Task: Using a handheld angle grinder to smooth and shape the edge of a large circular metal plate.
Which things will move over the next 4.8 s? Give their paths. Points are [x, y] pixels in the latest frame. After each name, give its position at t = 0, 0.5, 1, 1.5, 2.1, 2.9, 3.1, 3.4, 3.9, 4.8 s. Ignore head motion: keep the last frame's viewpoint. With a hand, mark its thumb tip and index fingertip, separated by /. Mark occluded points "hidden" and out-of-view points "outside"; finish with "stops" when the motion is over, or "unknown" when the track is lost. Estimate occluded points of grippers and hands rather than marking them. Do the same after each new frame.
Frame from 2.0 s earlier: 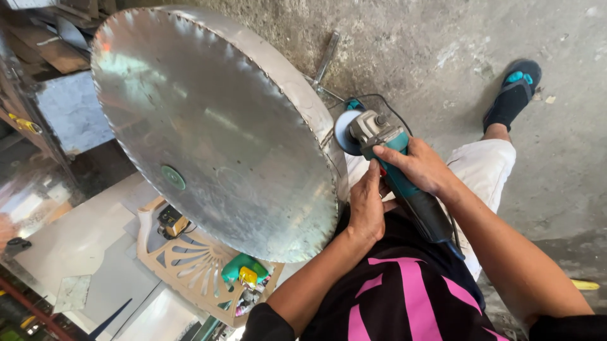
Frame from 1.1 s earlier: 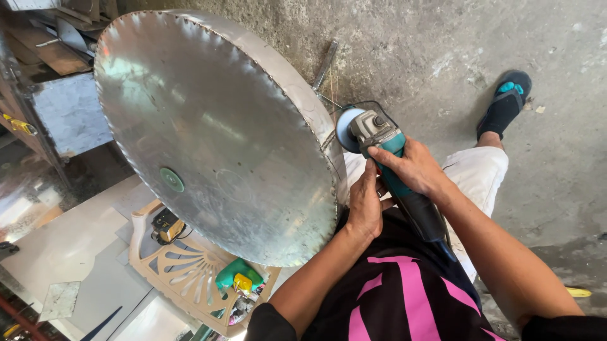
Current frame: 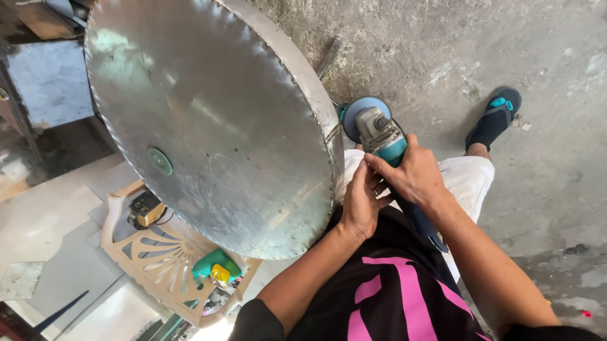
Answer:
teal angle grinder: [393, 154] [388, 156] [389, 159] [382, 170] [387, 165] [390, 165] [391, 166] [394, 165] [394, 161] [394, 157]
left hand: [362, 163]/[385, 160] [362, 169]/[382, 166] [364, 171]/[383, 168] [357, 184]/[379, 183] [361, 179]/[379, 176] [367, 178]/[384, 181] [368, 179]/[385, 179] [369, 178]/[386, 177] [371, 169]/[389, 171] [369, 163]/[388, 167]
right hand: [369, 160]/[405, 150] [363, 165]/[399, 151] [366, 163]/[398, 153] [359, 180]/[392, 165] [368, 170]/[381, 153] [379, 164]/[380, 164] [380, 164]/[379, 162] [381, 163]/[379, 163] [383, 154]/[383, 160] [381, 152]/[385, 151]

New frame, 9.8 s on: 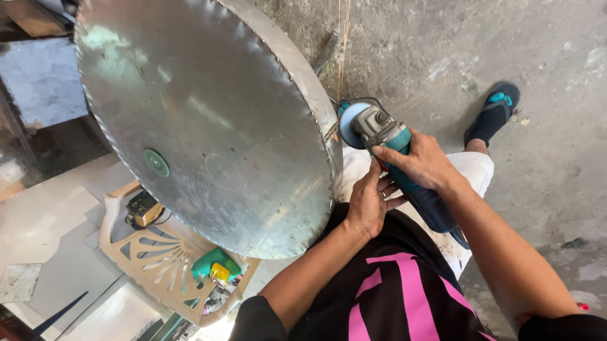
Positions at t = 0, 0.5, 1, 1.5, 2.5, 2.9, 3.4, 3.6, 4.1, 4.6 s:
teal angle grinder: [397, 150] [397, 149] [398, 145] [398, 143] [399, 149] [405, 144] [406, 138] [403, 134] [402, 138] [401, 147]
left hand: [371, 160]/[392, 163] [371, 159]/[392, 163] [370, 155]/[391, 160] [371, 152]/[394, 154] [369, 164]/[395, 164] [377, 154]/[399, 154] [378, 147]/[398, 148] [375, 148]/[398, 151] [375, 151]/[396, 152] [374, 162]/[395, 162]
right hand: [378, 152]/[391, 140] [378, 151]/[391, 136] [376, 147]/[394, 134] [377, 144]/[394, 132] [376, 157]/[394, 141] [383, 146]/[399, 131] [385, 138]/[403, 124] [382, 140]/[401, 127] [384, 140]/[397, 128] [384, 151]/[391, 141]

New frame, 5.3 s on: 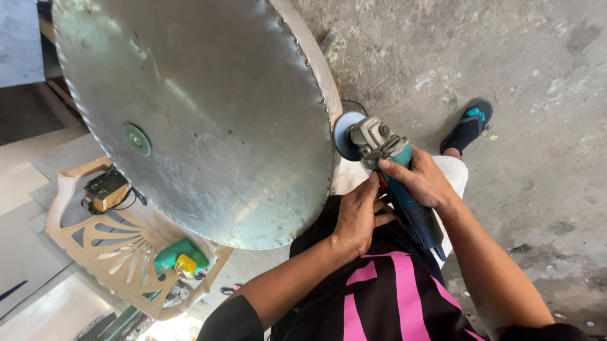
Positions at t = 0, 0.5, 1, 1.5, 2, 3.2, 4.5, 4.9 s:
right hand: [382, 163]/[384, 157] [383, 154]/[388, 151] [386, 150]/[390, 157] [382, 152]/[387, 154] [383, 152]/[388, 157] [382, 156]/[391, 151] [379, 165]/[392, 150] [379, 165]/[391, 149]

